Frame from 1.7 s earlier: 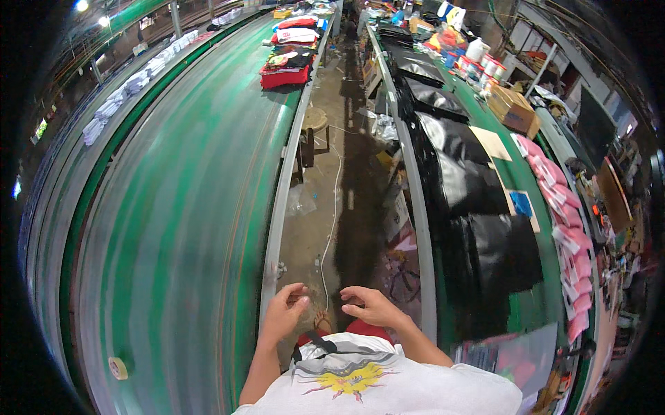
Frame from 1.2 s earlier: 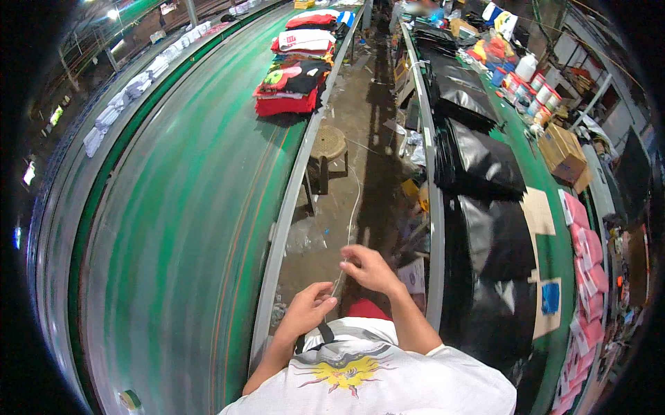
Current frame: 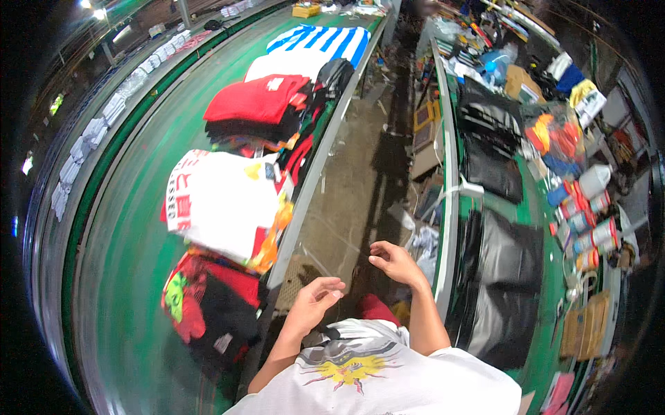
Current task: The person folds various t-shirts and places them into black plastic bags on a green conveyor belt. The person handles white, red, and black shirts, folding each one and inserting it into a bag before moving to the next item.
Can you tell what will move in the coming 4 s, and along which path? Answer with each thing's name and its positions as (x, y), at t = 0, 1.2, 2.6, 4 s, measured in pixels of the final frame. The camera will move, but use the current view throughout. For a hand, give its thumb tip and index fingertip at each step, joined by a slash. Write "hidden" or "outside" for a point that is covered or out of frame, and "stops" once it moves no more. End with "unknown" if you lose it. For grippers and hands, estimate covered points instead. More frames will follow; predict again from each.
folded white t-shirt: (288, 65) (288, 65) (299, 70) (333, 63)
left hand: (338, 293)/(340, 281) (266, 67)/(258, 69) (293, 70)/(275, 75) (343, 74)/(336, 76)
right hand: (371, 260)/(373, 249) (334, 57)/(332, 57) (311, 64)/(300, 69) (347, 58)/(339, 57)

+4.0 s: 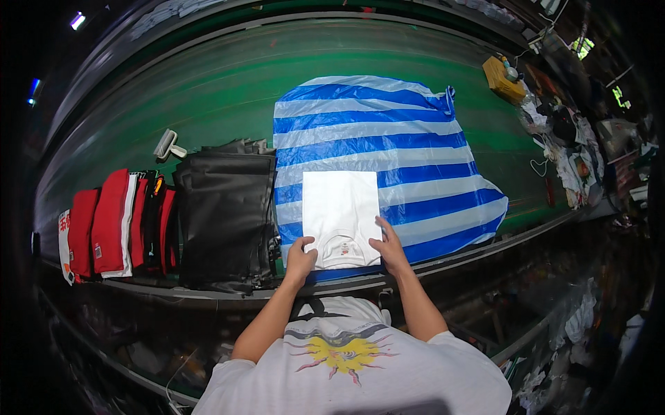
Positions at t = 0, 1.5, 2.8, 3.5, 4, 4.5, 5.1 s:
folded white t-shirt: (341, 218) (347, 207) (376, 199) (407, 183) (363, 177) (366, 177) (378, 193)
black plastic bag: (223, 216) (223, 213) (268, 191) (344, 182) (333, 191) (332, 189) (332, 173)
left hand: (314, 251)/(311, 239) (222, 239)/(219, 239) (321, 199)/(319, 198) (341, 252)/(342, 241) (332, 243)/(337, 235) (331, 237)/(334, 232) (324, 234)/(335, 222)
right hand: (369, 239)/(378, 216) (350, 246)/(353, 241) (384, 233)/(382, 221) (417, 217)/(414, 205) (383, 208)/(383, 203) (385, 208)/(384, 203) (414, 232)/(405, 223)

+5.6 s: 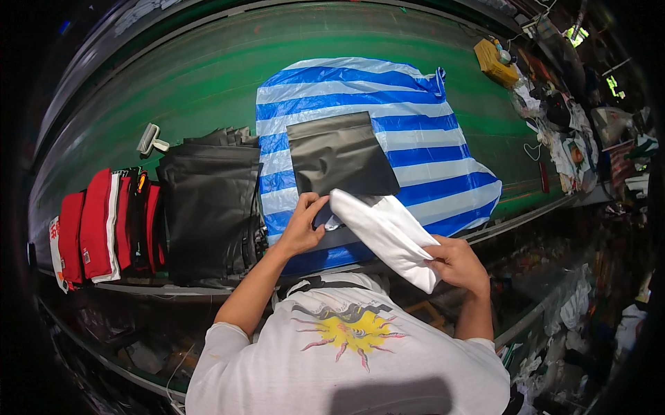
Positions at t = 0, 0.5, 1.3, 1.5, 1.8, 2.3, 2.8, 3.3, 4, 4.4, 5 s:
folded white t-shirt: (387, 234) (388, 220) hidden hidden hidden hidden hidden hidden hidden hidden hidden
black plastic bag: (341, 158) (333, 162) (341, 173) (342, 181) (341, 180) (333, 177) (332, 178) (341, 183) (382, 183) (432, 175) (436, 173)
left hand: (320, 228)/(328, 196) (343, 225)/(359, 198) (338, 248)/(356, 222) (313, 230)/(298, 206) (321, 223)/(310, 201) (360, 241)/(366, 227) (371, 236)/(366, 233) (306, 250)/(300, 246) (355, 215)/(349, 190) (407, 203)/(399, 180) (374, 221)/(364, 207)
right hand: (433, 266)/(421, 252) (415, 258)/(410, 244) (365, 234)/(371, 233) (373, 238)/(381, 238) (393, 206)/(399, 193) (377, 223)/(375, 214) (376, 222)/(375, 217) (391, 222)/(390, 213) (422, 219)/(420, 208) (463, 208)/(464, 203) (435, 203)/(436, 197)

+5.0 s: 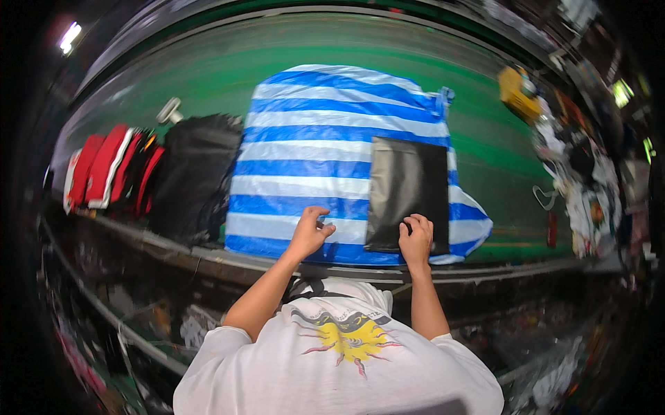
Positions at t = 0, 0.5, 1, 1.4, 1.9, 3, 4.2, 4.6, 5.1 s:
folded red t-shirt: (106, 163) (106, 163) (106, 163) (106, 163) (106, 163) (106, 163) (103, 170) (92, 167) (106, 173)
black plastic bag: (194, 178) (194, 178) (194, 178) (190, 181) (229, 199) (285, 180) (273, 182) stops
left hand: (332, 228)/(327, 213) (208, 231)/(198, 218) (200, 237)/(198, 228) (184, 235)/(187, 225) (235, 260)/(236, 247) (244, 246)/(243, 229) (108, 196)/(107, 185) (107, 196)/(105, 188) (134, 226)/(143, 224)
right hand: (403, 226)/(406, 220) (333, 223)/(335, 216) (251, 226)/(255, 222) (230, 235)/(234, 234) (259, 220)/(266, 205) (319, 204)/(328, 190) (138, 133)/(151, 129) (109, 148)/(127, 121) (110, 171)/(123, 141)

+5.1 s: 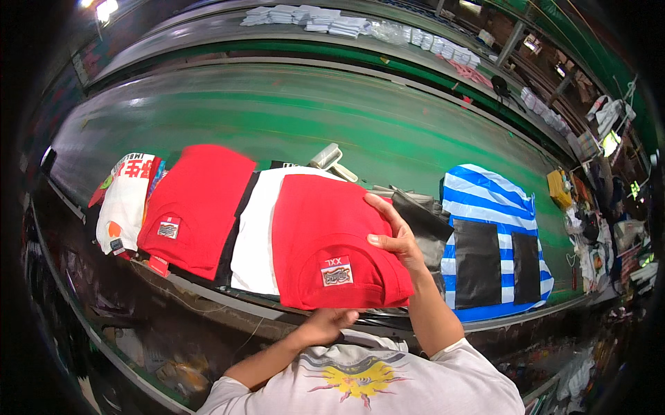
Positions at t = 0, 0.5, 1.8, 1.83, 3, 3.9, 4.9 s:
folded red t-shirt: (335, 241) (409, 292) (472, 274) (473, 273) (496, 262) (498, 263) (514, 304)
black plastic bag: (477, 264) (477, 264) (477, 264) (477, 264) (461, 260) (459, 260) (488, 255)
left hand: (352, 317)/(359, 312) (341, 287)/(374, 281) (450, 295)/(448, 284) (451, 295)/(449, 284) (448, 310)/(450, 307) (447, 303)/(449, 299) (469, 299)/(485, 284)
right hand: (367, 243)/(367, 198) (434, 304)/(430, 260) (476, 298)/(474, 290) (477, 297)/(475, 289) (492, 298)/(492, 285) (494, 295)/(494, 283) (513, 330)/(512, 319)

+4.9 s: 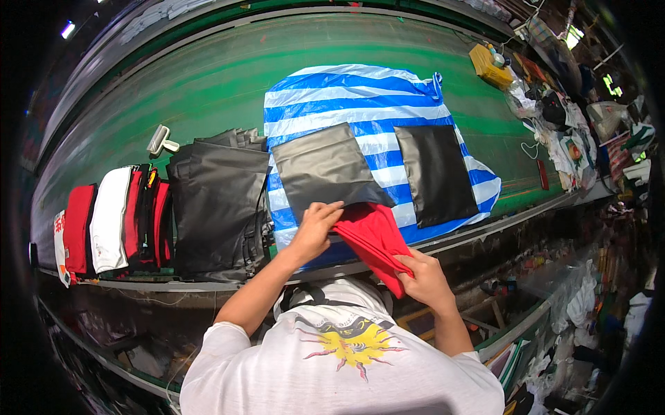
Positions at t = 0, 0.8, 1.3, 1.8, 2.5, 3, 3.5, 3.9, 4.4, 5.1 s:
black plastic bag: (326, 171) (346, 175) (344, 178) (341, 180) (345, 182) (374, 181) (434, 177) (437, 173) stops
left hand: (322, 234)/(340, 210) (340, 248)/(365, 227) (348, 225)/(351, 216) (387, 229)/(387, 223) (313, 231)/(303, 210) (347, 221)/(343, 179) (411, 209)/(400, 185) (410, 205)/(400, 184) (373, 221)/(366, 207) (252, 244)/(247, 245)
right hand: (400, 274)/(394, 257) (366, 242)/(372, 220) (400, 211)/(401, 205) (391, 217)/(389, 203) (389, 214)/(390, 195) (413, 212)/(409, 191) (465, 209)/(466, 196) (468, 203)/(470, 194) (424, 200)/(424, 193) (325, 238)/(325, 230)

